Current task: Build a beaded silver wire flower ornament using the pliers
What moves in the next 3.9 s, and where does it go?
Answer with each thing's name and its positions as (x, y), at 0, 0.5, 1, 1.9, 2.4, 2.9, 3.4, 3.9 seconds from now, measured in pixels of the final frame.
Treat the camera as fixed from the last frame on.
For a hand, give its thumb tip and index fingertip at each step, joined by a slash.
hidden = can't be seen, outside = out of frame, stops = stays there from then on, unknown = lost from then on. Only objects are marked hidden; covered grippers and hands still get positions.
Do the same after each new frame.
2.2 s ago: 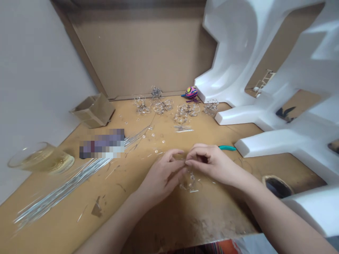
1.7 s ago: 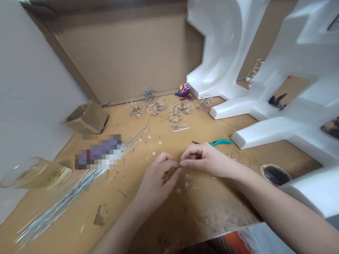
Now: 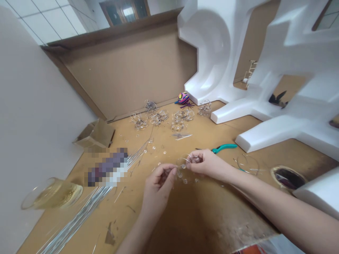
beaded silver wire flower ring: (187, 171) (189, 171) (188, 174) (188, 176) (183, 178) (181, 180) (181, 187) (182, 194)
left hand: (176, 170)/(176, 170) (178, 171)/(179, 169) (179, 174)/(184, 173) (180, 172)/(181, 176) (174, 165)/(181, 171) (175, 166)/(182, 169) (176, 168)/(183, 172) (176, 171)/(183, 178)
right hand: (188, 168)/(190, 168) (194, 168)/(191, 167) (189, 174)/(189, 172) (192, 169)/(188, 172) (186, 170)/(186, 173) (185, 173)/(186, 175) (234, 170)/(221, 146) (234, 159)/(226, 151)

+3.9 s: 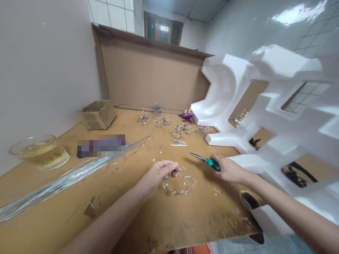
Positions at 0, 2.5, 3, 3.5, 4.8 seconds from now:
beaded silver wire flower ring: (177, 183) (180, 193) (180, 193) (179, 190) (187, 190)
green-handled needle-nose pliers: (209, 162) (216, 187) (217, 189) (217, 189) (218, 183)
left hand: (177, 163)/(180, 172) (186, 178)/(186, 189) (184, 176)/(185, 186) (184, 173)/(186, 183) (182, 192)/(196, 177)
right hand: (217, 173)/(212, 166) (238, 190)/(224, 187) (243, 200)/(236, 199) (242, 199)/(235, 197) (234, 193)/(220, 181)

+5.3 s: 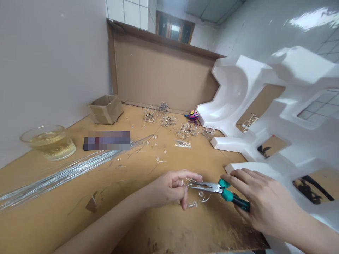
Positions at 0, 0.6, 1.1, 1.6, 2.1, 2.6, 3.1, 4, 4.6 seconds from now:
beaded silver wire flower ring: (194, 195) (194, 196) (195, 197) (197, 200) (194, 186) (193, 186) (193, 187) (194, 187) (190, 183)
green-handled needle-nose pliers: (229, 188) (233, 185) (229, 188) (223, 192) (225, 188) (223, 185) (222, 187) (223, 186) (223, 189)
left hand: (190, 195)/(203, 180) (187, 183)/(199, 175) (190, 187)/(200, 177) (192, 199)/(203, 182) (192, 177)/(188, 169) (191, 179)/(189, 170) (191, 176)/(188, 169) (191, 175)/(187, 169) (188, 177)/(187, 171)

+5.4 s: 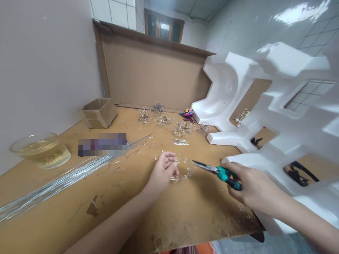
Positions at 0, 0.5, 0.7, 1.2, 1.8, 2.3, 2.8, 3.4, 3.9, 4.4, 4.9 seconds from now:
beaded silver wire flower ring: (181, 170) (186, 175) (186, 174) (184, 172) (188, 173) (183, 170) (183, 171) (179, 183) (179, 184) stops
green-handled needle-nose pliers: (219, 172) (200, 167) (196, 165) (205, 156) stops
left hand: (179, 163)/(176, 158) (178, 163)/(177, 155) (178, 163)/(177, 156) (178, 162)/(175, 158) (182, 168)/(182, 168) (178, 161)/(175, 163) (178, 161)/(174, 163) (174, 175)/(173, 172) (174, 170)/(173, 171) (174, 169)/(174, 171) (173, 167)/(174, 169)
right hand: (231, 185)/(222, 173) (196, 173)/(198, 166) (190, 170)/(192, 163) (189, 161)/(183, 156) (190, 163)/(183, 160) (191, 165)/(184, 158) (190, 168)/(184, 158) (188, 178)/(179, 168) (183, 141)/(184, 138) unknown

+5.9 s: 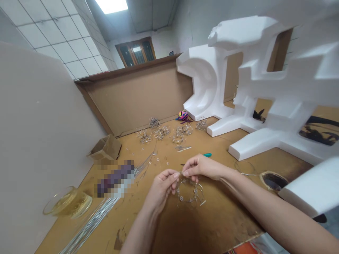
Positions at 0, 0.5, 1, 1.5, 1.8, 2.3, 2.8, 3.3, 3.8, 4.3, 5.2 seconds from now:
beaded silver wire flower ring: (189, 192) (189, 191) (189, 192) (185, 197) (183, 197) (181, 197) (182, 198) stops
green-handled needle-nose pliers: (204, 156) (204, 156) (204, 156) (204, 156) (204, 156) (198, 163) (202, 161) (200, 163) (205, 166) (212, 162) (195, 169)
short silver wire piece: (181, 174) (179, 171) (180, 169) (180, 175) (179, 174) (174, 173) (177, 176) (177, 179) (180, 180) (183, 182) (177, 183)
left hand: (180, 173)/(179, 176) (179, 173)/(177, 178) (180, 173)/(177, 175) (181, 174)/(181, 176) (179, 173)/(180, 177) (174, 172)/(175, 176) (175, 173)/(174, 178) (175, 174)/(175, 179) (178, 174)/(178, 180) (182, 180)/(180, 185) (177, 177)/(173, 184)
right hand: (184, 174)/(184, 175) (180, 171)/(182, 172) (181, 170)/(184, 170) (181, 177)/(180, 167) (202, 168)/(195, 154) (204, 165)/(201, 158) (204, 157)/(201, 151) (204, 157)/(200, 154) (219, 166)/(213, 166) (228, 161)/(223, 162) (202, 159)/(195, 157)

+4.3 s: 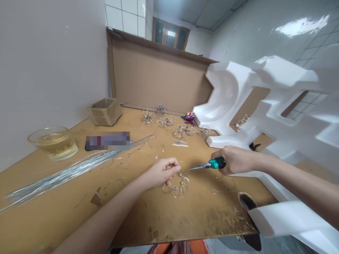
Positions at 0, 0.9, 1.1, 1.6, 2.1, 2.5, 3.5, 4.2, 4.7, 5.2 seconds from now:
beaded silver wire flower ring: (176, 183) (175, 185) (175, 184) (176, 183) (178, 182) (178, 182) (179, 179) (181, 169) stops
green-handled needle-nose pliers: (211, 164) (199, 163) (199, 163) (200, 162) (203, 167) (216, 162) stops
short silver wire piece: (181, 170) (175, 168) (176, 169) (175, 163) (176, 160) (178, 160) (190, 156) (188, 155) (185, 157) (184, 159)
left hand: (182, 167)/(176, 171) (178, 163)/(171, 168) (179, 163)/(172, 168) (177, 162)/(171, 167) (177, 160)/(172, 166) (174, 163)/(170, 169) (178, 165)/(177, 169) (175, 156)/(178, 160) (178, 163)/(178, 160) (178, 164)/(177, 162)
right hand: (226, 169)/(221, 168) (207, 157)/(201, 154) (208, 161)/(203, 158) (207, 169)/(202, 163) (201, 172)/(205, 167) (188, 158)/(183, 158) (191, 155)/(191, 157) (194, 154)/(192, 157) (189, 158)/(188, 160) (187, 161)/(185, 163)

